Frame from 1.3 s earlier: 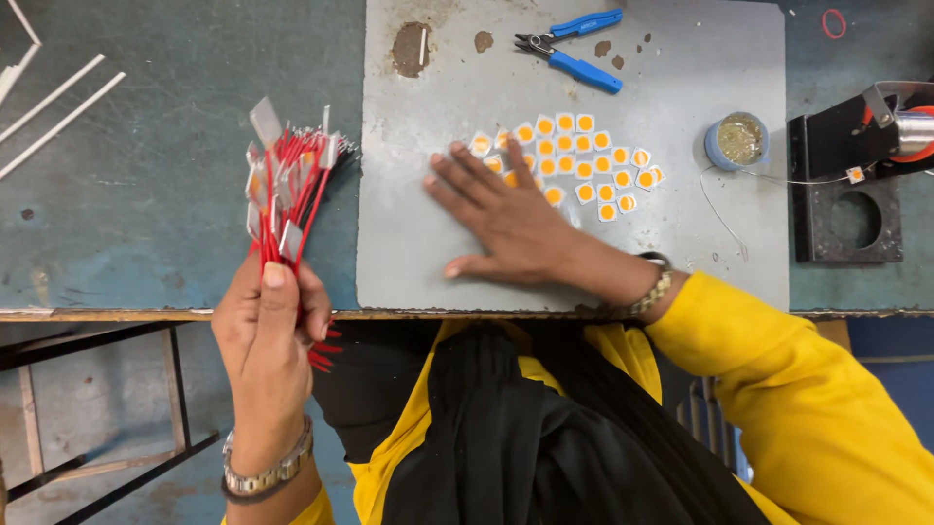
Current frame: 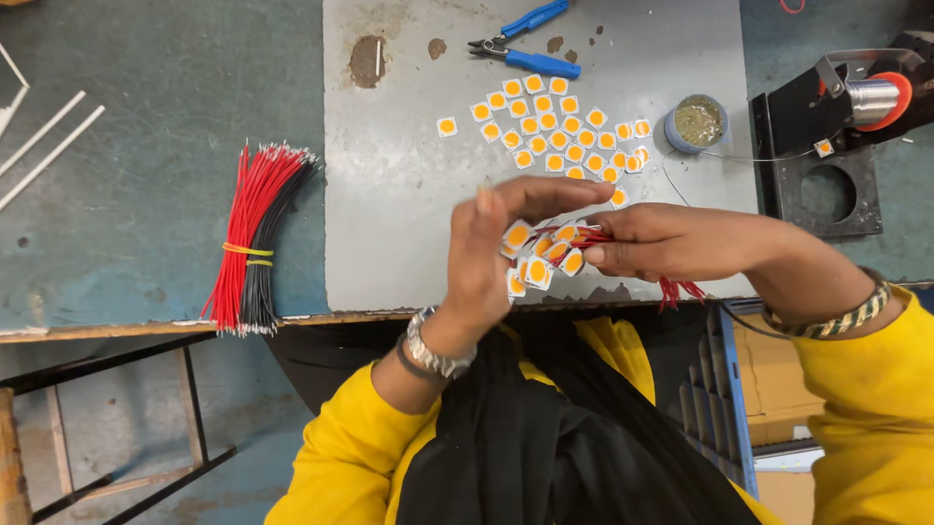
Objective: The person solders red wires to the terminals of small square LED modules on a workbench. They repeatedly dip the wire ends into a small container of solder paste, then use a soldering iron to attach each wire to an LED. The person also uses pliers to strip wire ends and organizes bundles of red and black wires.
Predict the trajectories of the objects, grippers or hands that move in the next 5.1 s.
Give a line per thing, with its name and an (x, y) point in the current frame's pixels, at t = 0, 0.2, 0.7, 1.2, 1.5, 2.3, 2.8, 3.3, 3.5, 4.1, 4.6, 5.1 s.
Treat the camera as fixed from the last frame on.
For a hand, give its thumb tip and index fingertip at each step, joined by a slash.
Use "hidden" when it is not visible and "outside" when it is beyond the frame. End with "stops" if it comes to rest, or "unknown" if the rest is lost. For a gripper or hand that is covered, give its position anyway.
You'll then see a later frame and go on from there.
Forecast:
bunch of LED modules with red wires: (584, 245) (574, 231) (534, 207) (549, 216) stops
banded bundle of red and black wires: (255, 238) (255, 238) (255, 238) (249, 220) (335, 274) (390, 281) (395, 282) (389, 291) (390, 290) (381, 302) (356, 321) (131, 190)
small bunch of black wires: hidden hidden hidden hidden hidden hidden hidden (419, 247) (422, 247) (425, 275) (563, 237) (644, 196)
left hand: (472, 188)/(573, 195) (467, 124)/(546, 154) (298, 182)/(238, 162) (281, 212)/(238, 187) (346, 250)/(348, 238) (388, 275)/(401, 256) (421, 285)/(413, 268) (404, 281)/(398, 266) (405, 279)/(397, 262) (393, 283)/(401, 274) (429, 325)/(424, 323) (191, 226)/(162, 209)
right hand: (590, 259)/(603, 278) (573, 241)/(578, 243) (536, 223)/(529, 178) (533, 235)/(531, 173) (439, 300)/(418, 259) (411, 259)/(412, 244) (409, 266)/(415, 252) (411, 256)/(418, 259) (417, 253)/(414, 255) (438, 263)/(421, 265) (613, 198)/(580, 206) (736, 144)/(701, 151)

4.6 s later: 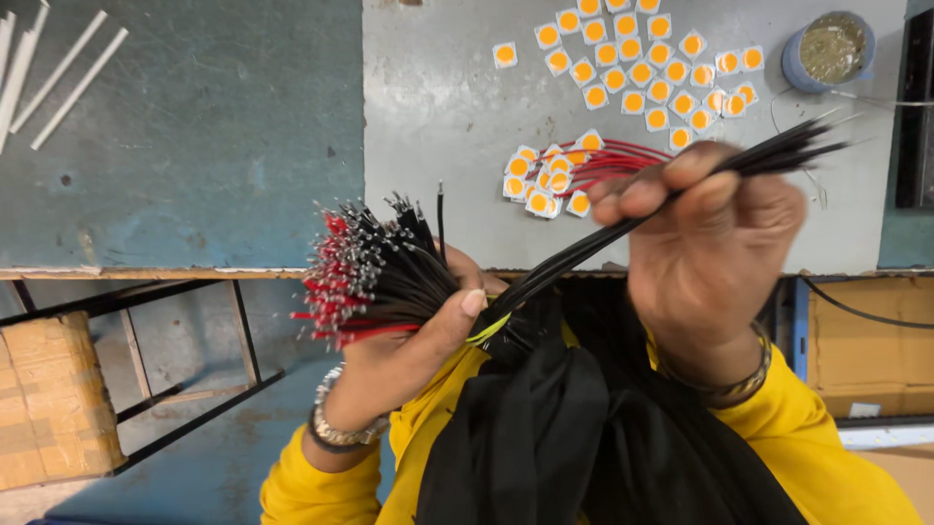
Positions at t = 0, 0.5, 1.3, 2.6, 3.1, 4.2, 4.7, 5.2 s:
banded bundle of red and black wires: (401, 284) (165, 132) (212, 140) stops
small bunch of black wires: (649, 211) (753, 159) (621, 263) (593, 267) (595, 268) (481, 272) (453, 244) (483, 260)
left hand: (480, 297)/(474, 294) (229, 178)/(198, 158) (616, 279)/(616, 279) (612, 274)/(622, 252) (608, 277)/(621, 264) (500, 261)/(514, 265) (470, 234)/(484, 237) (509, 251)/(511, 257)
right hand: (726, 167)/(677, 174) (907, 96)/(848, 103) (642, 259)/(682, 181) (625, 258)/(620, 249) (614, 264)/(631, 203) unknown

